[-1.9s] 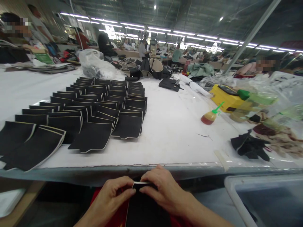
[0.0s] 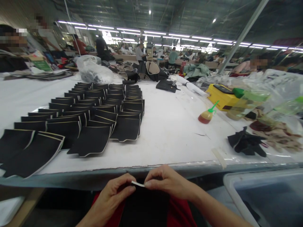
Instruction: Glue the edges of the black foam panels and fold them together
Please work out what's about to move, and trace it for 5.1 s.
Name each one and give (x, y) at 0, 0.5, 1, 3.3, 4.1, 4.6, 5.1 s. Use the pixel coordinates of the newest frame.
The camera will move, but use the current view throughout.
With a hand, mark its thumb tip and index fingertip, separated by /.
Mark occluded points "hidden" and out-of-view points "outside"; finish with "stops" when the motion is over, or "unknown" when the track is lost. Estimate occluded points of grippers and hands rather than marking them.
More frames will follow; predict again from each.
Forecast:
black foam panel: (146, 207) (148, 210) (149, 212) (180, 126) stops
black foam panel: (13, 143) (13, 143) (13, 143) (1, 144) outside (3, 142) (138, 197)
left hand: (136, 186)/(135, 191) (137, 187)/(137, 193) (138, 187)/(136, 196) (8, 147)/outside outside (17, 137)/(23, 131) (135, 176)/(133, 184)

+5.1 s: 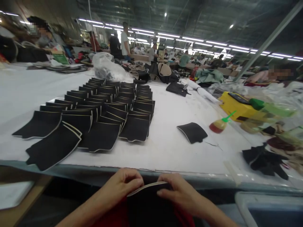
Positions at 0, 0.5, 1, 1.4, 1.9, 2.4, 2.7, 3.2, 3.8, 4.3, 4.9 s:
black foam panel: (149, 206) (147, 206) (143, 214) (144, 221) (142, 226) (149, 224) outside outside outside outside outside
left hand: (144, 180)/(141, 189) (144, 186)/(143, 194) (146, 187)/(142, 191) (143, 195)/(143, 198) (141, 189)/(142, 195) (138, 201)/(140, 204) (140, 200)/(140, 210) (142, 204)/(142, 216) (150, 200)/(152, 212) (152, 200)/(155, 211) (158, 200)/(155, 213)
right hand: (161, 196)/(159, 194) (157, 192)/(151, 185) (149, 197)/(147, 194) (147, 199)/(147, 196) (150, 217)/(150, 218) (153, 196)/(148, 197) (153, 196)/(149, 199) (153, 197)/(152, 202) (154, 202)/(154, 198) (159, 203)/(160, 202) (165, 206)/(168, 204)

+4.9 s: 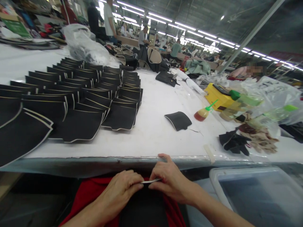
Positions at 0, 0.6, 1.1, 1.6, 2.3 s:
black foam panel: (144, 206) (144, 205) (144, 205) (140, 202) (138, 208)
left hand: (143, 182)/(140, 194) (144, 183)/(146, 189) (149, 179)/(144, 191) (128, 188)/(130, 191) (132, 183)/(129, 194)
right hand: (149, 187)/(152, 184) (152, 182)/(156, 184) (154, 182)/(155, 184) (150, 182)/(147, 178) (136, 186)/(139, 188)

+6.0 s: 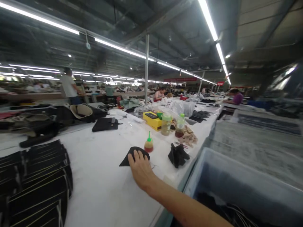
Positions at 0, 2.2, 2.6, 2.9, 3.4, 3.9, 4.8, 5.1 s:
black foam panel: (134, 156) hidden (125, 178) stops

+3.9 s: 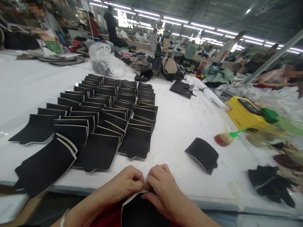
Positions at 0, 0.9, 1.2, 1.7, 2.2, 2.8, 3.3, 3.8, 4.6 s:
black foam panel: (140, 212) (140, 219) (146, 218) (148, 223) (150, 224) (152, 225) (154, 223) (154, 219) (156, 220)
left hand: (144, 188)/(141, 192) (144, 186)/(141, 193) (139, 195)/(140, 197) (138, 198)/(139, 209) (141, 198)/(144, 209) (149, 196)/(147, 210) (149, 195)/(152, 207) (154, 193)/(151, 205) (153, 195)/(154, 204)
right hand: (143, 199)/(148, 191) (149, 216)/(153, 213) (155, 201)/(155, 202) (154, 198)/(152, 200) (154, 197)/(154, 199) (153, 198)/(155, 199) (155, 202)/(156, 199) (161, 201)/(163, 197) (157, 197)/(161, 198)

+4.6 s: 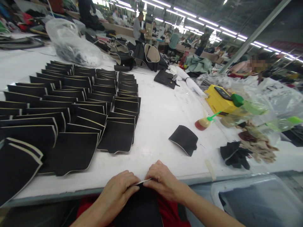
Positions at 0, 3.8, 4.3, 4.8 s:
black foam panel: hidden (179, 145) (167, 100) (165, 101)
black foam panel: (184, 139) (181, 143) (167, 98) (165, 99)
black foam panel: (141, 206) (183, 139) (168, 95) (165, 97)
small bunch of black foam panels: (116, 136) (116, 136) (116, 136) (142, 164)
right hand: (142, 184)/(146, 185) (187, 136)/(185, 134) (172, 93)/(171, 94) (172, 105)/(173, 102)

